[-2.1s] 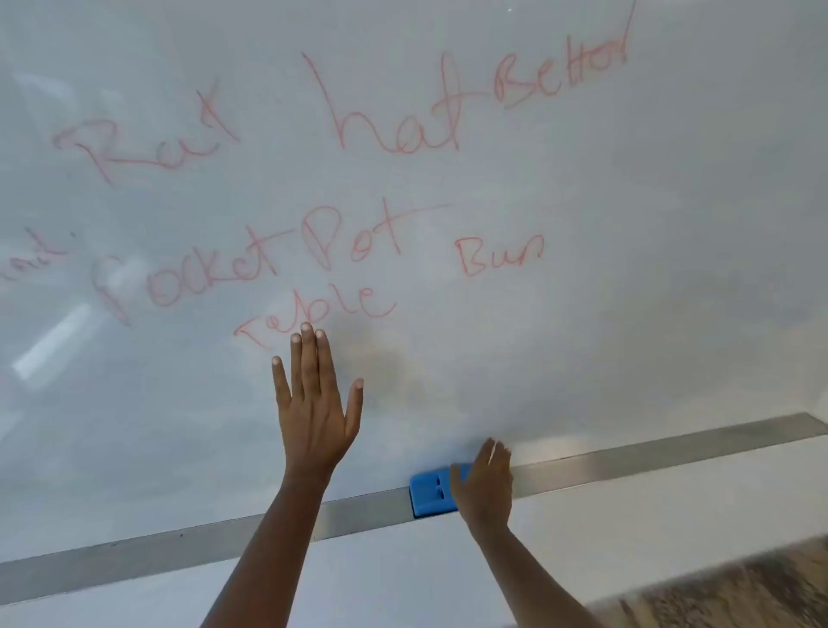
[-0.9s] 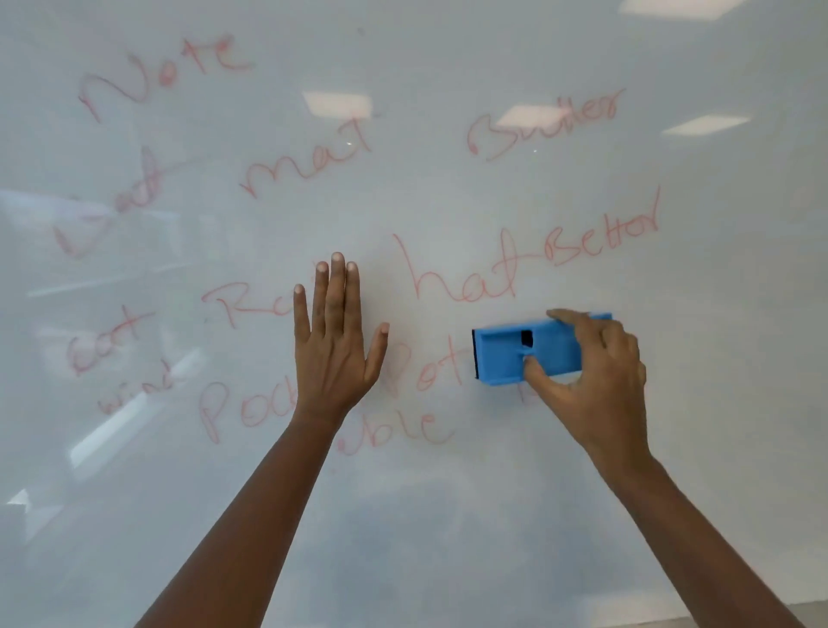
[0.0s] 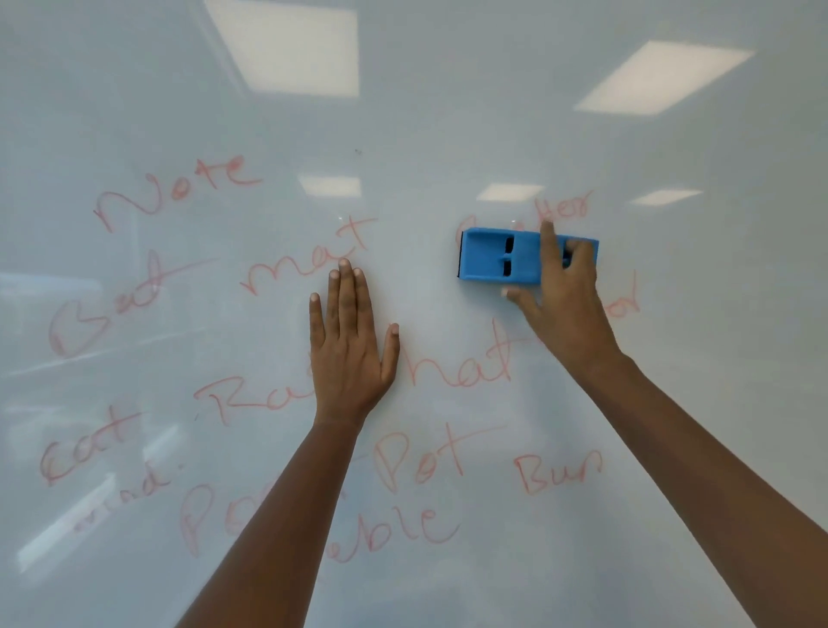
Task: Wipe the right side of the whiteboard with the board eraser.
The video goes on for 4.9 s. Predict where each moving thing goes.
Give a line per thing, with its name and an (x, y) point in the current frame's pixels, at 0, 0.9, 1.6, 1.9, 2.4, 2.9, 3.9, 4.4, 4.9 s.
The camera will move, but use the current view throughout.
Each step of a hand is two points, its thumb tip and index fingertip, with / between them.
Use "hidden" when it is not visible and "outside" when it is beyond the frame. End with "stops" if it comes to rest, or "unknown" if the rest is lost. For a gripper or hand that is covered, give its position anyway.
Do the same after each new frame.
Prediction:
blue board eraser: (528, 258) (557, 193) (455, 328) (498, 285) (488, 524) (540, 365) (609, 388) (557, 511) (499, 498)
left hand: (388, 318)/(351, 270) (381, 319)/(351, 273) (358, 319)/(348, 273) stops
right hand: (509, 281)/(547, 216) (545, 221)/(576, 167) (459, 339)/(444, 305) (501, 292)/(492, 263) (505, 505)/(467, 517) (527, 396)/(522, 371) (593, 416)/(588, 389) (571, 506)/(545, 510) (495, 544)/(478, 512)

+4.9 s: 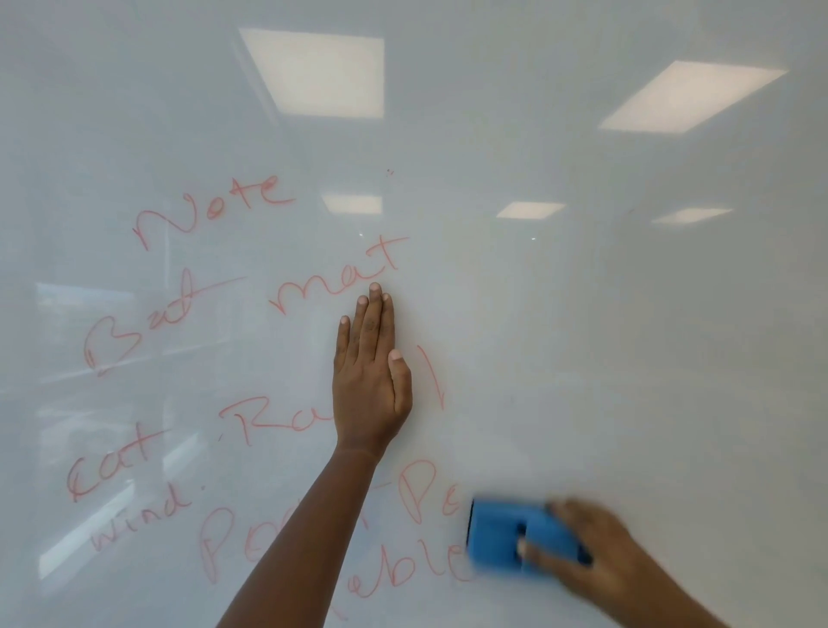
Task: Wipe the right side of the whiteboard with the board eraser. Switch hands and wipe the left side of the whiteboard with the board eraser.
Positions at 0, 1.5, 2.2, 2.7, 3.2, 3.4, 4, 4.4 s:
blue board eraser: (533, 537) (470, 533) (449, 412) (347, 179) (412, 327) (332, 196) (356, 274) (444, 602)
left hand: (389, 344)/(379, 295) (388, 343)/(380, 296) (496, 447)/(486, 377) (365, 207)/(340, 144) (426, 328)/(423, 285) (351, 215)/(316, 165) (372, 291)/(339, 248) (453, 570)/(470, 563)
right hand: (527, 588)/(509, 551) (504, 517)/(462, 528) (462, 444)/(451, 410) (546, 244)/(555, 200) (533, 283)/(546, 239) stops

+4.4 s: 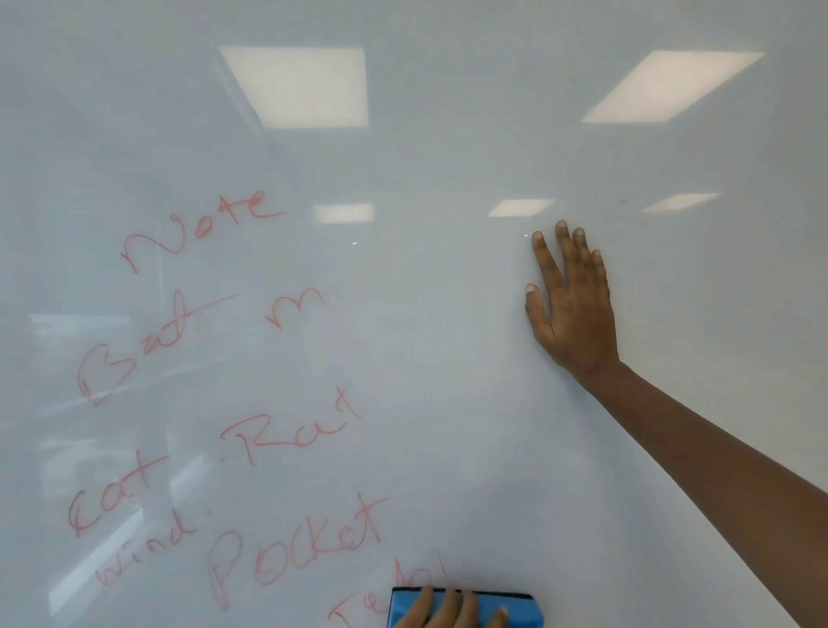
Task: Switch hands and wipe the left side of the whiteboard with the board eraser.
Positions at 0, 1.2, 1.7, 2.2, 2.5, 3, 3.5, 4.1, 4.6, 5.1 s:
blue board eraser: (463, 612) (393, 550) (280, 295) (264, 195) (337, 344) (208, 235) (153, 204) (146, 254) (316, 596) (200, 351)
left hand: (470, 579)/(487, 570) (404, 549)/(410, 509) (299, 315)/(256, 270) (279, 215)/(235, 161) (351, 349)/(337, 293) (227, 254)/(178, 203) (180, 227)/(123, 173) (170, 269)/(117, 214) (329, 593)/(333, 539) (221, 367)/(170, 323)
right hand: (534, 282)/(540, 236) (508, 387)/(512, 340) (507, 388)/(512, 339) (507, 389)/(511, 339) (507, 385)/(511, 339) (507, 384)/(513, 340) (509, 385)/(515, 341) stops

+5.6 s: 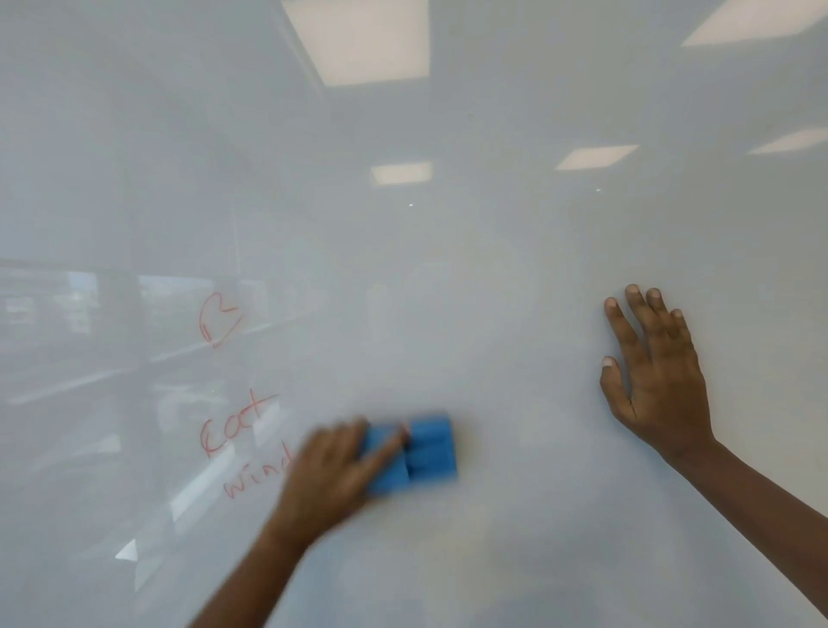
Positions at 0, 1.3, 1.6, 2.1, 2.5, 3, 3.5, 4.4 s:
blue board eraser: (386, 457) (366, 434) (225, 239) (329, 517) (175, 293) (311, 486) (266, 489) (166, 266)
left hand: (398, 460)/(408, 409) (383, 438)/(370, 391) (253, 257)/(194, 213) (342, 524)/(349, 470) (207, 307)/(143, 272) (313, 475)/(325, 425) (284, 481)/(245, 456) (193, 262)/(105, 277)
right hand: (610, 346)/(617, 295) (600, 349)/(611, 295) (514, 292)/(520, 239) (507, 286)/(513, 231) stops

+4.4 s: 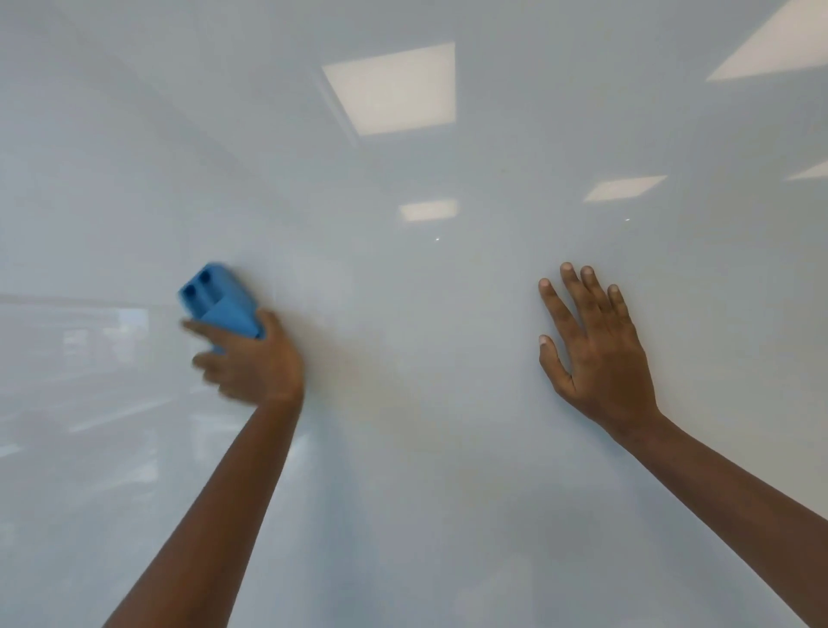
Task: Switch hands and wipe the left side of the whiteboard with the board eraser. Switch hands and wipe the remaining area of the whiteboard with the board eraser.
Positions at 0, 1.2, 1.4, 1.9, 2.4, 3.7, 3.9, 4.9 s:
blue board eraser: (228, 312) (320, 217) (492, 215) (249, 358) (287, 417) (423, 198) (457, 201) (564, 133)
left hand: (251, 309)/(176, 323) (343, 227)/(272, 210) (504, 235)/(452, 177) (282, 361)/(211, 361) (318, 407)/(251, 438) (469, 218)/(384, 189) (507, 210)/(420, 185) (409, 277)/(373, 230)
right hand: (548, 329)/(551, 278) (549, 328)/(550, 278) (549, 331)/(551, 280) (550, 329)/(552, 279) (550, 329)/(552, 279) (505, 322)/(539, 251) (464, 297)/(501, 208) (547, 181)/(581, 102)

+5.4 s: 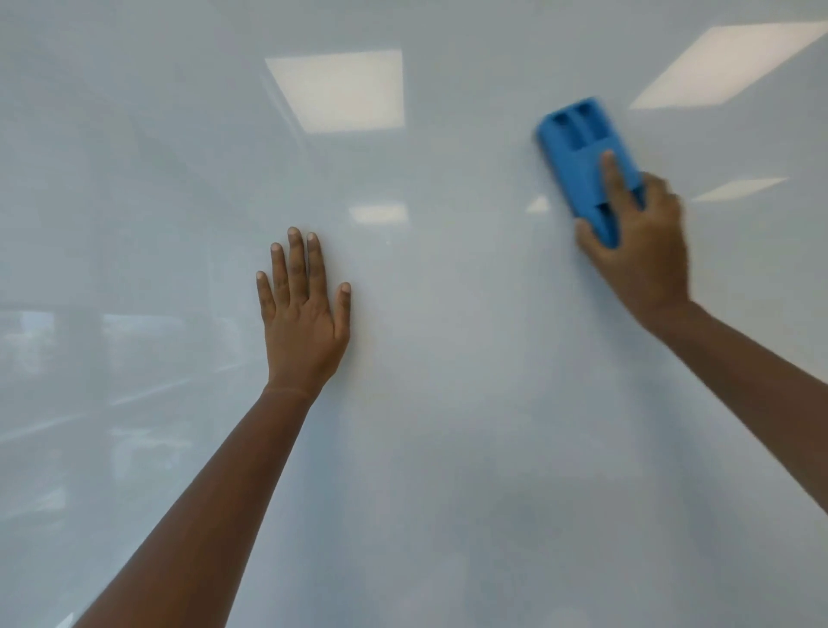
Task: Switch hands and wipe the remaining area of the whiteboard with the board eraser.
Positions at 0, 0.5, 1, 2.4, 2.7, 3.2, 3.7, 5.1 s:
blue board eraser: (594, 171) (685, 295) (514, 393) (279, 391) (259, 488) (287, 235) (507, 96) (497, 493)
left hand: (341, 283)/(305, 234) (340, 284)/(305, 237) (335, 308)/(306, 260) (219, 298)/(214, 271) (196, 335)/(189, 299) (221, 347)/(193, 316) (241, 352)/(198, 321) (324, 426)/(304, 376)
right hand: (586, 222)/(615, 155) (640, 323)/(710, 298) (540, 410)/(519, 379) (304, 405)/(262, 384) (308, 469)/(259, 476) (323, 276)/(297, 223) (509, 146)/(526, 77) (501, 551)/(521, 459)

